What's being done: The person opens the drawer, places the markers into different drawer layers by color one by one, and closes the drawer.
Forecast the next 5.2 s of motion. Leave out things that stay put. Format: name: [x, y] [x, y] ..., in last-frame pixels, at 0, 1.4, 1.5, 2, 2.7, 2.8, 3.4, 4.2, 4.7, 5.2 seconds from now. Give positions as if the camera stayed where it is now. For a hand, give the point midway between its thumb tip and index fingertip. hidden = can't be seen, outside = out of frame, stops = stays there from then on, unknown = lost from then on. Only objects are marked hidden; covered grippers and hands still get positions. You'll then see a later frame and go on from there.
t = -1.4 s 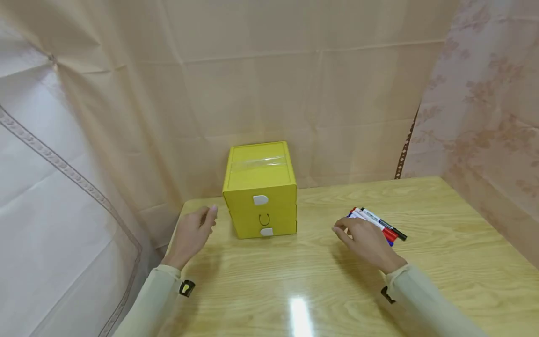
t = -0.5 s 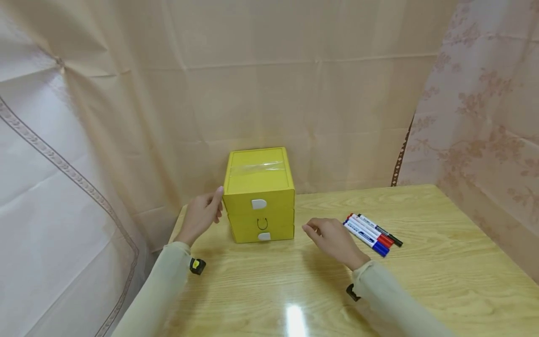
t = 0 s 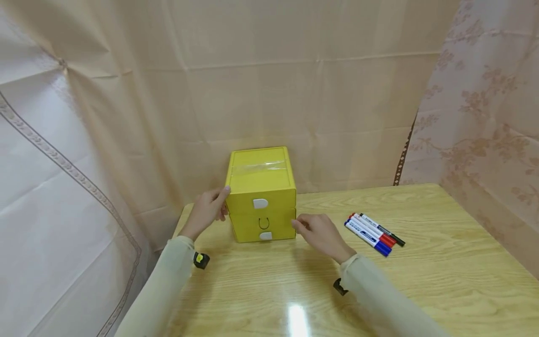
yellow top drawer with white handle: [260, 202] [260, 203] [260, 203] [261, 203] [261, 203] [261, 203] [261, 206] [261, 210] stops
right hand: [295, 228] [262, 209] [262, 208] [260, 206] [259, 206] [260, 206] [261, 211] [261, 220] [261, 224] [261, 227]

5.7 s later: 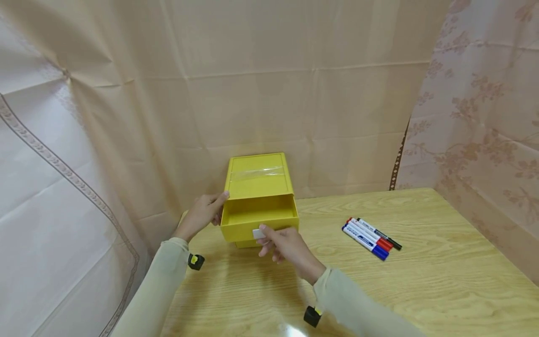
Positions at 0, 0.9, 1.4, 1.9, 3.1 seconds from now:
right hand: [260, 236] [261, 246] [261, 250] [262, 251] [336, 251]

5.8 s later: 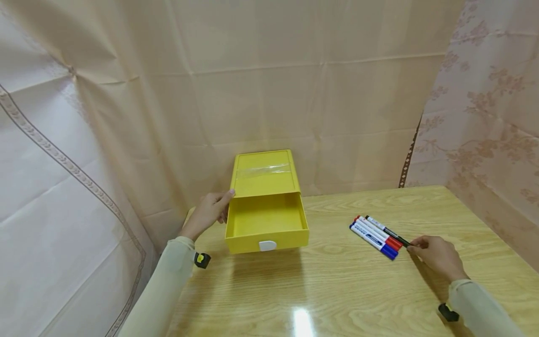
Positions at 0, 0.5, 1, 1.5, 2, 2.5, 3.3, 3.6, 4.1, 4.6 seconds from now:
right hand: [410, 247] [405, 244] [403, 244] [405, 247] [408, 245] [409, 245] [405, 242] [404, 240] [402, 240] [401, 238]

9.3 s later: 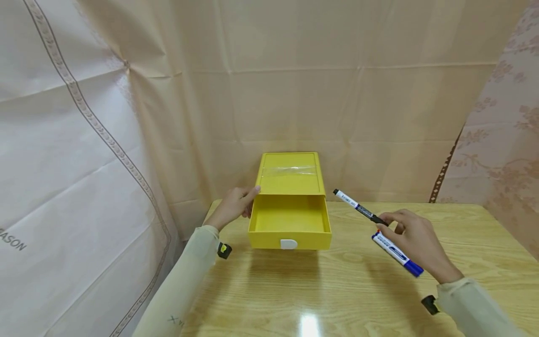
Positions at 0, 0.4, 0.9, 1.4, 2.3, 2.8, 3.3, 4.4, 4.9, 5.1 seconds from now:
black-capped marker: [360, 208] [355, 205] [346, 204] [335, 202] [309, 208] [301, 212] [294, 222] hidden hidden hidden
right hand: [377, 224] [374, 222] [365, 221] [355, 218] [332, 220] [326, 223] [319, 225] [326, 221] [337, 221] [342, 224]

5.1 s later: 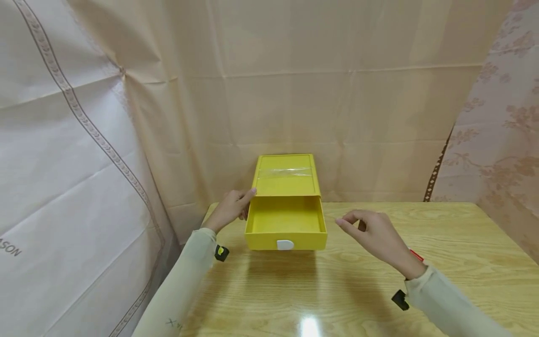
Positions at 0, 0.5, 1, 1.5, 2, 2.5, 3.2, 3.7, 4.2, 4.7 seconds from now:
right hand: [337, 224] [346, 243] [339, 254] [327, 259] [312, 263] [295, 253] [291, 248] [288, 248] [288, 246] [287, 242]

